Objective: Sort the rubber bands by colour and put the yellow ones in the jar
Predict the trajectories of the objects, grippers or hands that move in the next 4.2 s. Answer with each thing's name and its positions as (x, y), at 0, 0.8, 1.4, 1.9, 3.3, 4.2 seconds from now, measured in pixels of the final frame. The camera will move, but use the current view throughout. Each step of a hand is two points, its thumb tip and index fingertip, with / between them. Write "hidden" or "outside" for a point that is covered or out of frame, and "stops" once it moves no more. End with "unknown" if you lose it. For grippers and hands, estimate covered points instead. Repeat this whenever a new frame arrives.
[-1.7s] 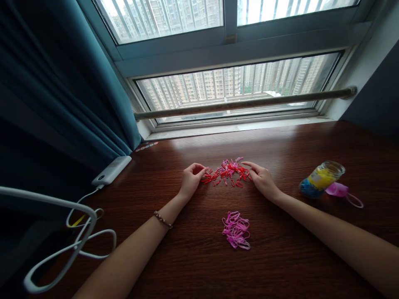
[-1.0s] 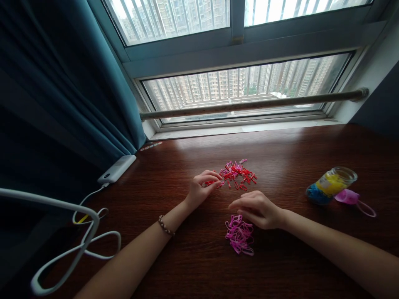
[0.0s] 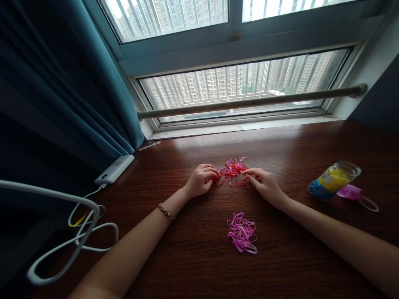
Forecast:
left hand: (211, 179)/(220, 179) (214, 171)/(212, 169) (237, 202)/(234, 200) (216, 174)/(220, 169) (215, 174)/(219, 170) (239, 206)/(236, 205)
right hand: (248, 176)/(243, 174) (241, 191)/(240, 190) (243, 183)/(235, 174) (246, 178)/(238, 173) (242, 194)/(238, 201) (246, 185)/(245, 198)

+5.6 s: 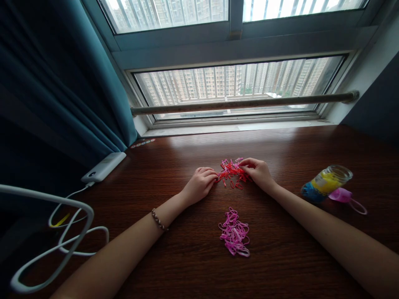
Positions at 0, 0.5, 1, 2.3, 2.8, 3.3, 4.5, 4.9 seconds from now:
pink rubber band: hidden hidden hidden hidden (228, 184) (207, 211) (207, 211) (213, 225)
left hand: (215, 181)/(220, 179) (215, 180)/(219, 179) (213, 182)/(223, 180) (231, 210)/(233, 211) (219, 185)/(224, 171) (219, 184)/(224, 173) (220, 194)/(211, 190) (216, 219)/(217, 220)
right hand: (241, 166)/(239, 166) (240, 165)/(240, 164) (236, 172)/(234, 171) (237, 174)/(235, 174) (230, 184)/(229, 188) (244, 163)/(240, 162) (240, 168)/(234, 166) (244, 164)/(239, 162)

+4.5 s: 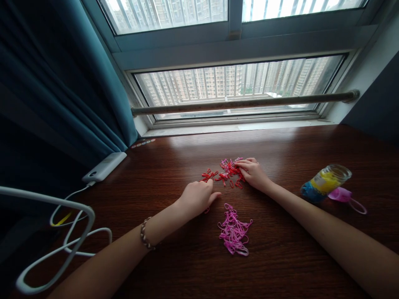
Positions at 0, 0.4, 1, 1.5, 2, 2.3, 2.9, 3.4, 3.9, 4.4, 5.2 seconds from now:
pink rubber band: (206, 211) (212, 224) hidden hidden hidden hidden hidden hidden hidden hidden hidden
left hand: (220, 193)/(211, 190) (215, 218)/(217, 220) (221, 187)/(226, 173) (219, 185)/(226, 179) (219, 185)/(227, 178) (218, 183)/(226, 177) (221, 186)/(222, 187) (218, 167)/(221, 163) (218, 157)/(225, 161) (216, 155)/(223, 164) (228, 200)/(236, 211)
right hand: (240, 168)/(233, 166) (244, 164)/(239, 161) (233, 218)/(227, 213) (232, 173)/(230, 174) (232, 178)/(227, 180) (236, 169)/(235, 178) (246, 158)/(240, 159) (243, 164)/(235, 161) (241, 163)/(234, 167) (234, 166)/(227, 168) (234, 168)/(228, 165)

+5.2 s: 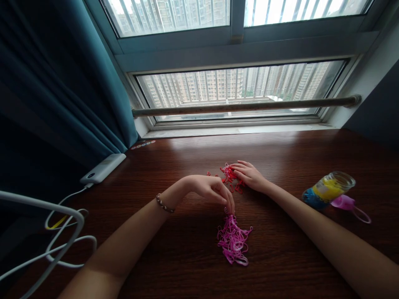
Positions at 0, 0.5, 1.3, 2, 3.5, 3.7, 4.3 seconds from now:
left hand: (228, 207)/(235, 218) (224, 173)/(228, 169) (220, 167)/(219, 166) (224, 176)/(225, 175) (218, 175)/(223, 179) (218, 174)/(224, 177) (220, 173)/(221, 173)
right hand: (234, 172)/(229, 168) (235, 172)/(228, 171) (236, 195)/(240, 214) (237, 175)/(232, 184) (233, 177)/(228, 168) (230, 183)/(225, 175) (241, 167)/(238, 165)

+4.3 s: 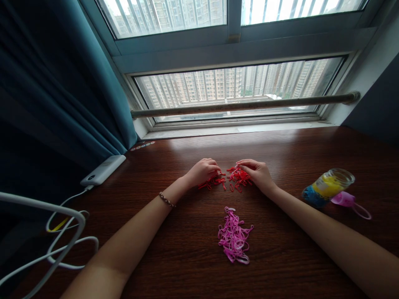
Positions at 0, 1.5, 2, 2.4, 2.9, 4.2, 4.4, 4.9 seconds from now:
left hand: (219, 173)/(221, 173) (232, 182)/(237, 175) (229, 176)/(233, 177) (223, 165)/(221, 163) (216, 159)/(214, 159) (216, 174)/(214, 179) (221, 171)/(222, 171) (220, 168)/(222, 170)
right hand: (241, 166)/(237, 164) (245, 164)/(241, 169) (243, 169)/(242, 167) (244, 164)/(243, 161) (235, 172)/(232, 167) (254, 154)/(248, 159) (245, 166)/(244, 167) (242, 172)/(241, 168)

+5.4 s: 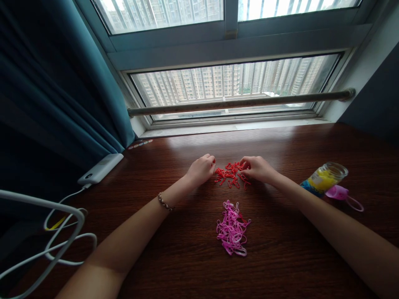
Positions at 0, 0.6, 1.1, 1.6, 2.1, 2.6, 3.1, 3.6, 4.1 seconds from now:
red rubber band: (241, 218) (241, 218) (241, 218) (241, 218) (241, 218) (241, 218) (242, 214) (244, 178) (244, 178)
left hand: (214, 165)/(214, 167) (220, 167)/(225, 162) (220, 171)/(224, 169) (220, 172)/(221, 174) (214, 159)/(217, 161) (207, 162)/(199, 176) (217, 199)/(202, 212) (231, 240)/(238, 213) (224, 212)/(228, 205)
right hand: (242, 172)/(240, 168) (234, 191)/(226, 184) (247, 163)/(243, 162) (245, 170)/(240, 173) (246, 166)/(237, 167) (236, 178)/(232, 178) (249, 222)/(242, 215) (240, 191)/(237, 186) (241, 190)/(239, 194)

